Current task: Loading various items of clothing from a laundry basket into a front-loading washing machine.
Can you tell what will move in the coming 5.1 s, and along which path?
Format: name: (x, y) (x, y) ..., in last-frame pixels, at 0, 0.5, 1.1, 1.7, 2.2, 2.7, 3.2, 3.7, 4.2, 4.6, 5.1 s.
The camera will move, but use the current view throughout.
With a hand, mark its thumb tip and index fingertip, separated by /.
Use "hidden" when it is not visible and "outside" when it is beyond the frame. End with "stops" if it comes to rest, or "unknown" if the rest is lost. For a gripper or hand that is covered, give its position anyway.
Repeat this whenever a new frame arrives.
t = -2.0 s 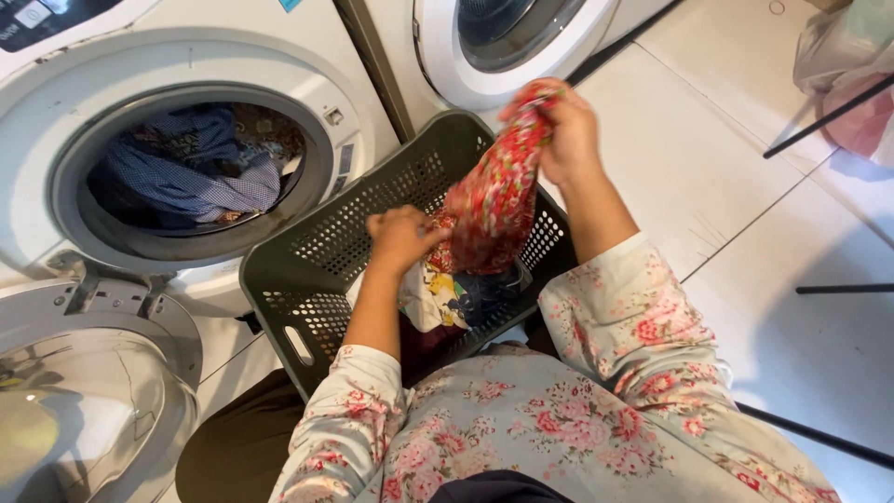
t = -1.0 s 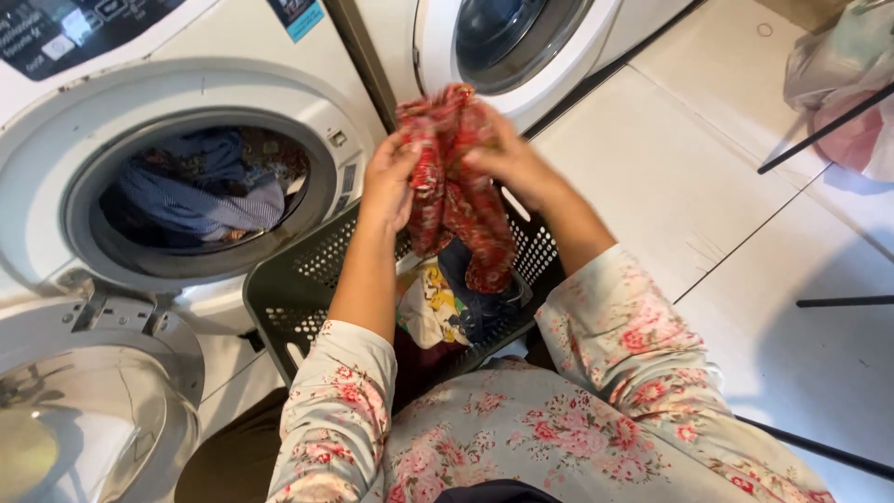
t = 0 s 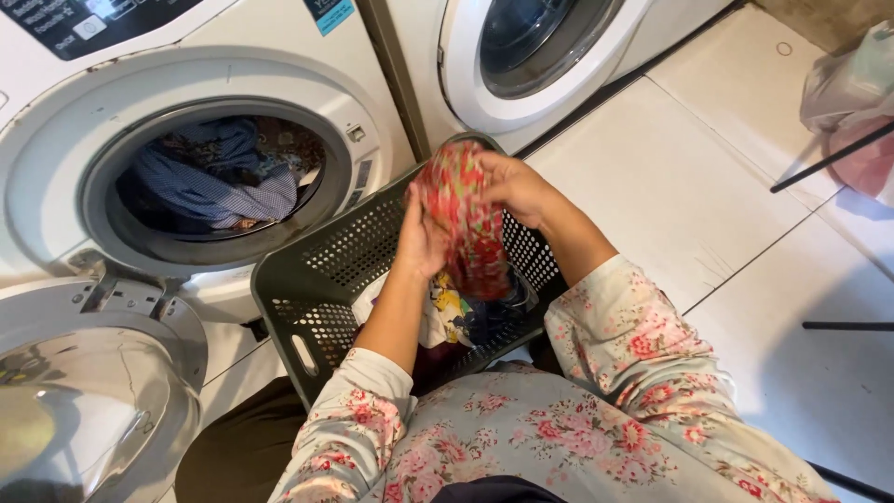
red floral garment: (464, 212) (458, 213) (470, 204) (456, 216) (478, 198) (458, 207) (437, 168) (449, 191) (442, 181) (335, 207) (251, 183)
left hand: (409, 178)/(454, 180) (416, 183)/(445, 180) (493, 229)/(446, 179) (435, 202)/(422, 174) (428, 194)/(423, 214) (423, 215)/(422, 204) (433, 173)/(409, 176) (421, 179)/(410, 178) (423, 187)/(422, 192) (318, 222)/(317, 220) (252, 200)/(242, 204)
right hand: (475, 205)/(465, 167) (472, 210)/(465, 191) (463, 172)/(472, 148) (472, 215)/(485, 145) (477, 172)/(483, 136) (474, 186)/(470, 157) (466, 163)/(503, 150) (462, 195)/(466, 170) (465, 182)/(480, 158) (360, 212)/(363, 182) (268, 198)/(287, 189)

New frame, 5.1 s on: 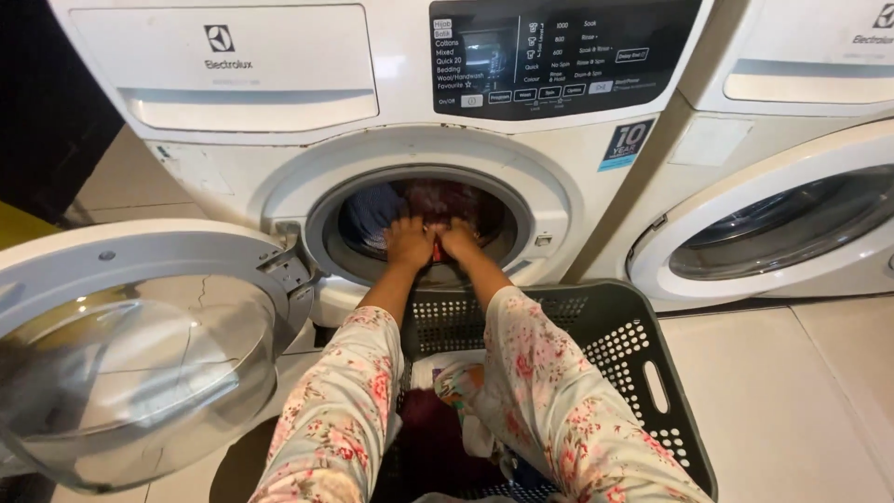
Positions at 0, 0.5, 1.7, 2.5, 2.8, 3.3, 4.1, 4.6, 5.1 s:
red floral garment: (437, 210) (458, 204) stops
blue denim garment with doll patch: (520, 468) (520, 468) (644, 407) outside outside (882, 487) outside (792, 490) outside
left hand: (435, 225)/(419, 221) (436, 247)/(422, 231) (558, 318)/(557, 332) (585, 314)/(586, 292) (638, 383)/(650, 346) (561, 373)/(570, 342) (657, 408)/(671, 395) (577, 319)/(584, 354) (670, 328)/(671, 304)
right hand: (435, 225)/(448, 225) (469, 307)/(465, 312) (580, 352)/(579, 344) (695, 350)/(700, 325) (704, 355)/(717, 328) (788, 353)/(809, 338) (707, 317)/(646, 316) (634, 366)/(621, 332) (641, 355)/(692, 294)

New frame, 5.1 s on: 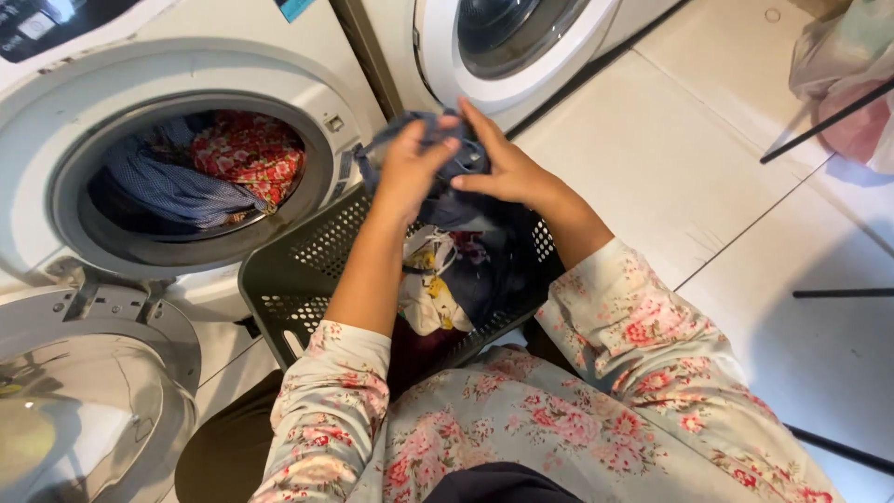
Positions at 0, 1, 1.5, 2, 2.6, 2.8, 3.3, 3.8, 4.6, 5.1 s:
blue denim garment with doll patch: (447, 189) (460, 182) (467, 187) (466, 204) (462, 182) (467, 186) (441, 224) (430, 223) (452, 223) (433, 164)
left hand: (458, 141)/(450, 118) (391, 141)/(394, 132) (475, 216)/(398, 171) (445, 205)/(427, 203) (460, 250)/(445, 216) (436, 217)/(425, 201) (406, 179)/(372, 161) (385, 209)/(385, 187) (440, 230)/(387, 170) (416, 155)/(401, 153)
right hand: (448, 184)/(456, 95) (488, 137)/(489, 106) (452, 148)/(464, 123) (477, 192)/(495, 135) (454, 149)/(455, 126) (483, 136)/(504, 99) (440, 185)/(448, 147) (463, 261)/(421, 227) (453, 191)/(450, 171) (466, 133)/(455, 130)

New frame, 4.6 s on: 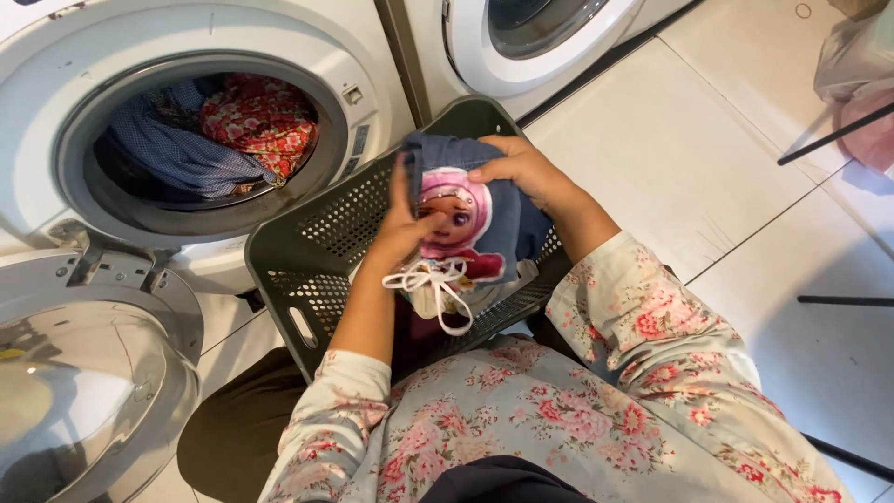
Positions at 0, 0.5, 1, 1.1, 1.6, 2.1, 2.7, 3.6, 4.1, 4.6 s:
blue denim garment with doll patch: (465, 210) (448, 148) (362, 186) (324, 176) (264, 139) (259, 127) (237, 99) stops
cream garment with colorful animal print: (468, 295) (468, 295) (468, 295) (468, 295) (468, 295) (422, 288) (422, 261) (447, 203) (456, 237) (409, 212)
left hand: (456, 216)/(404, 151) (434, 137)/(418, 134) (364, 191)/(353, 189) (312, 177)/(303, 178) (213, 110)/(212, 113) (252, 140)/(222, 124) (375, 253)/(367, 253) (387, 144)/(376, 132) (429, 190)/(426, 182) (307, 135)/(300, 129)
right hand: (471, 176)/(468, 156) (488, 116)/(476, 114) (369, 185)/(390, 146) (344, 193)/(355, 197) (205, 95)/(246, 106) (380, 244)/(384, 229) (455, 241)/(438, 236) (460, 138)/(460, 121) (450, 191)/(439, 160) (500, 170)/(503, 166)

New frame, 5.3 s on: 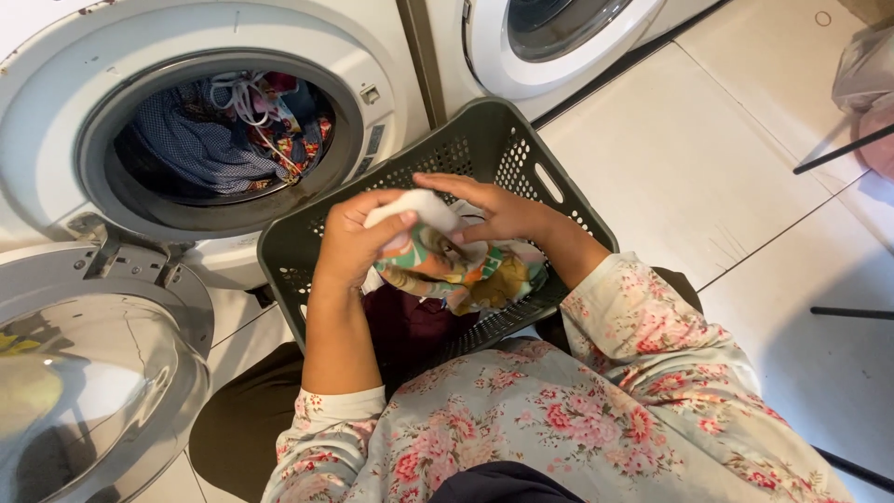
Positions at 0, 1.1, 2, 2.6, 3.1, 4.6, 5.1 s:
cream garment with colorful animal print: (450, 256) (477, 239) (491, 204) (490, 188) (446, 185) (490, 177) (485, 188)
left hand: (417, 227)/(411, 206) (451, 162)/(444, 150) (442, 144)/(438, 127) (492, 222)/(473, 218) (396, 114)/(420, 109) (432, 176)/(421, 145) (457, 183)/(435, 146)
right hand: (450, 242)/(423, 182) (460, 185)/(459, 155) (514, 137)/(512, 86) (498, 117)/(507, 96) (459, 212)/(459, 188) (517, 141)/(548, 127) (484, 170)/(479, 125)

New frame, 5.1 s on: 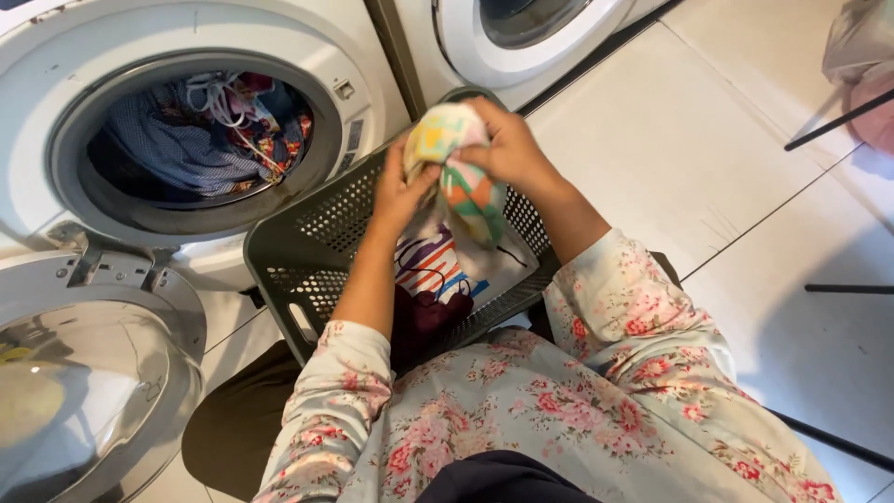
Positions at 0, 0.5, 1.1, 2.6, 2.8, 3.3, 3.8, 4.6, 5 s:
cream garment with colorful animal print: (458, 175) (485, 141) (453, 205) (403, 186) (375, 213) (150, 114) (179, 147) (162, 117) (162, 117)
maroon garment with strings: (423, 319) (423, 319) (423, 319) (423, 319) (423, 319) (423, 319) (423, 319) (403, 333) (377, 210)
left hand: (438, 173)/(415, 136) (448, 208)/(441, 182) (433, 175)/(396, 132) (389, 214)/(378, 211) (370, 230)/(358, 229) (138, 137)/(148, 178) (184, 122)/(192, 136) (278, 197)/(255, 183) (357, 213)/(348, 202)
right hand: (463, 158)/(454, 112) (516, 90)/(534, 69) (447, 179)/(456, 123) (448, 189)/(450, 168) (429, 200)/(430, 187) (232, 91)/(258, 104) (239, 150)/(263, 151) (380, 310)/(392, 313) (384, 180)/(391, 165)

